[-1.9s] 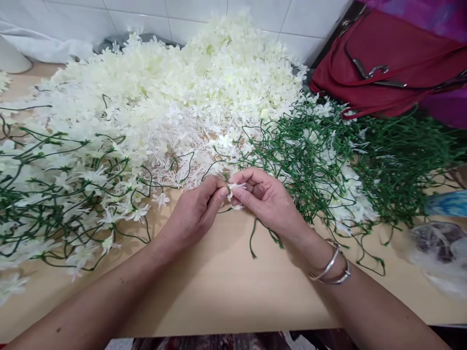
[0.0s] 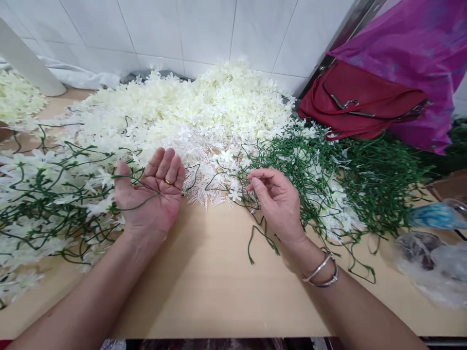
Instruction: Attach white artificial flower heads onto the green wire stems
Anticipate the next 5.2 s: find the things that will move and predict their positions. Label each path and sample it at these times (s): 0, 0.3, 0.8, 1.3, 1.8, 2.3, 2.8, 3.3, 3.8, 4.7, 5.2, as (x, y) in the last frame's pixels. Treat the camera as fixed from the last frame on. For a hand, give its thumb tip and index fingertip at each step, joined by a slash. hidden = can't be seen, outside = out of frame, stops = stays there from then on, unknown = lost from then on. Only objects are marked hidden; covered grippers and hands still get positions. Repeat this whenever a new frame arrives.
white flower head: hidden hidden (239, 197) (238, 198) (228, 187) (230, 188) (233, 192) (239, 190) (239, 192) (256, 178) (256, 181)
left hand: (128, 156)/(167, 156) (159, 154)/(196, 164) (219, 191)/(224, 187) (234, 201)/(239, 192) (223, 185)/(224, 185) (229, 185)/(227, 183) (234, 193)/(234, 186) (235, 197)/(240, 188) (234, 200)/(233, 190) (217, 183)/(222, 176) (218, 182)/(218, 181)
right hand: (254, 179)/(252, 176) (240, 191)/(238, 187) (244, 187)/(244, 188) (252, 183)/(252, 178) (248, 185)/(245, 181) (240, 192)/(238, 193) (238, 193)/(242, 192) (240, 194)/(247, 185) (242, 193)/(236, 191) (253, 178)/(261, 182) (253, 178)/(252, 182)

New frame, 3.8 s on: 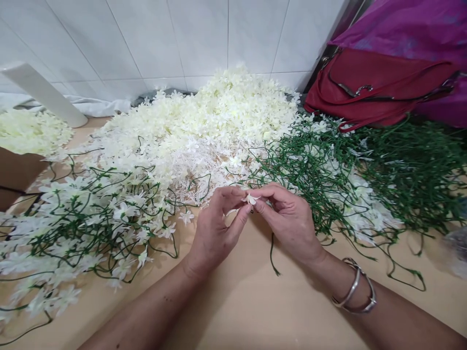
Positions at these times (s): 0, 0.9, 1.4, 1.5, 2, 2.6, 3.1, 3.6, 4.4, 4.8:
white flower head: (250, 199) (267, 183) (266, 185) (262, 191) (251, 200) (255, 199) (253, 204) (243, 239) (253, 206) (253, 205)
green wire stem: hidden hidden (229, 212) (236, 219) (237, 219) (241, 196) (220, 220) (237, 201) (230, 226) (234, 224)
left hand: (247, 207)/(244, 197) (227, 191)/(232, 183) (229, 190)/(228, 189) (237, 195)/(236, 195) (242, 204)/(243, 204) (234, 195)/(242, 199) (239, 201)/(244, 207) (239, 210)/(243, 198) (243, 195)/(236, 208) (246, 199)/(242, 207)
right hand: (254, 199)/(247, 198) (264, 183)/(272, 186) (263, 182)/(263, 186) (260, 188)/(259, 193) (251, 196)/(250, 199) (255, 195)/(254, 197) (253, 200)/(253, 201) (241, 236)/(244, 241) (252, 205)/(253, 206) (250, 203)/(252, 205)

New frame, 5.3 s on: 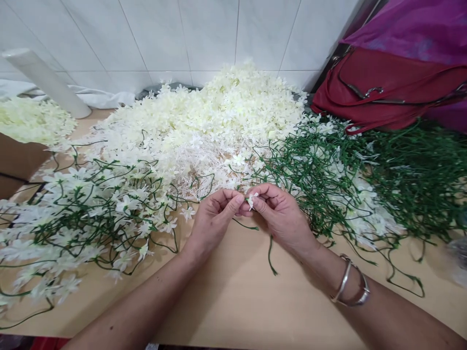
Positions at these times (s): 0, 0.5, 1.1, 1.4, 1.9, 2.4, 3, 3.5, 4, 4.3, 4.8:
white flower head: (251, 201) (248, 199) (246, 195) (249, 221) stops
green wire stem: (237, 222) (235, 219) (230, 219) (227, 234) stops
left hand: (249, 194)/(245, 206) (248, 195)/(244, 204) (236, 192)/(240, 201) (240, 205)/(244, 207) (238, 197)/(241, 201) (233, 194)/(239, 193) (233, 191)/(241, 187) (237, 194)/(241, 190) (245, 198)/(247, 200) (223, 178)/(225, 175) (233, 185)/(234, 182)
right hand: (250, 198)/(250, 198) (247, 196)/(249, 197) (267, 183)/(263, 183) (261, 191)/(257, 194) (255, 194)/(252, 193) (267, 188)/(257, 189) (297, 174)/(287, 183) (262, 190)/(274, 197) (268, 186)/(258, 188) (247, 197)/(241, 198) (262, 189)/(262, 194)

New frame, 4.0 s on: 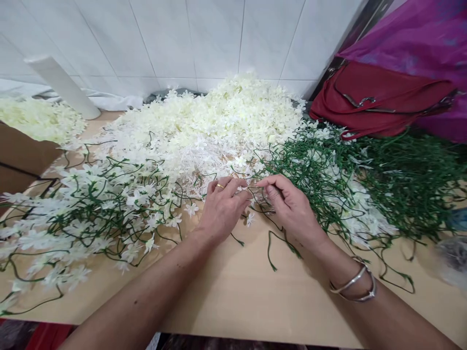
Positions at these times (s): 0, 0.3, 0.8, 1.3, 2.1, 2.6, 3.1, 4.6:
white flower head: (250, 218) (250, 218) (250, 218) (250, 218) (250, 218) (250, 218) (258, 204) (245, 220)
green wire stem: (232, 233) (232, 233) (232, 233) (232, 233) (232, 233) (226, 224) (246, 206) (227, 219)
white flower head: hidden (232, 179) (236, 184) (236, 183) (243, 195) (255, 180) (257, 177) (237, 196)
left hand: (246, 197)/(248, 199) (225, 177)/(228, 175) (235, 184)/(236, 181) (235, 181)/(234, 178) (246, 192)/(244, 194) (240, 230)/(245, 230) (244, 209)/(244, 209) (235, 199)/(232, 204)
right hand: (268, 186)/(258, 187) (248, 196)/(242, 197) (262, 189)/(262, 194) (243, 187)/(245, 191) (246, 189)/(244, 192) (255, 178)/(260, 174) (255, 181)/(259, 181) (236, 197)/(240, 196)

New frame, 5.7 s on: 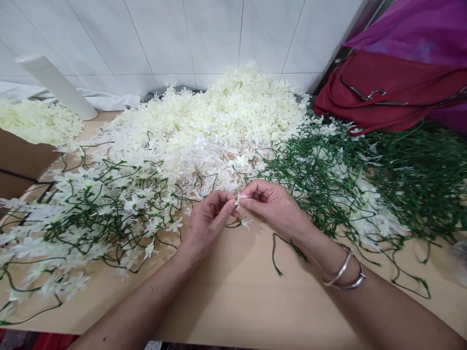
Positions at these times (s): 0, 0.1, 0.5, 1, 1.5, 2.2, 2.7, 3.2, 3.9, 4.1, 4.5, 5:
white flower head: hidden hidden hidden hidden hidden hidden (229, 185) (242, 196) (241, 195) (240, 196) (240, 194) (267, 174)
left hand: (238, 199)/(236, 204) (238, 200)/(236, 204) (237, 203)/(237, 208) (238, 198)/(235, 203) (215, 180)/(226, 178) (234, 197)/(239, 195) (227, 187)/(223, 183) (238, 196)/(241, 193) (242, 199)/(237, 194) (238, 196)/(235, 196) (237, 197)/(233, 198) (225, 189)/(226, 183)
right hand: (237, 200)/(244, 201) (239, 200)/(245, 199) (239, 204)/(246, 205) (238, 202)/(245, 198) (245, 188)/(247, 187) (260, 190)/(251, 191) (245, 194)/(245, 188) (244, 194)/(247, 187) (241, 194)/(243, 193) (239, 195)/(243, 193) (236, 196)/(236, 191) (268, 168)/(277, 174)

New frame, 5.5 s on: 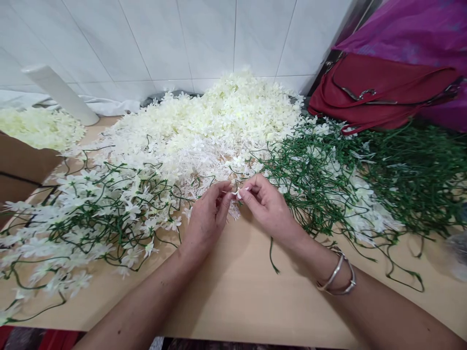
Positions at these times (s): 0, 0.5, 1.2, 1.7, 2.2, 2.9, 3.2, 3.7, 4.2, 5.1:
white flower head: (238, 193) (226, 216) (237, 192) (239, 196) (238, 193) (240, 194) (239, 197) stops
green wire stem: (228, 193) (231, 190) (235, 188) (225, 206) (220, 215) (219, 221) (220, 224) (219, 226) stops
left hand: (231, 194)/(233, 187) (234, 195)/(234, 186) (237, 198)/(233, 198) (227, 192)/(230, 186) (224, 186)/(225, 191) (232, 192)/(232, 195) (234, 194)/(232, 200) stops
right hand: (240, 191)/(244, 195) (230, 217)/(232, 223) (238, 189)/(245, 189) (238, 190)/(243, 193) (235, 190)/(241, 190) (236, 194)/(243, 192) (237, 196)/(242, 198) (232, 197)/(240, 198) stops

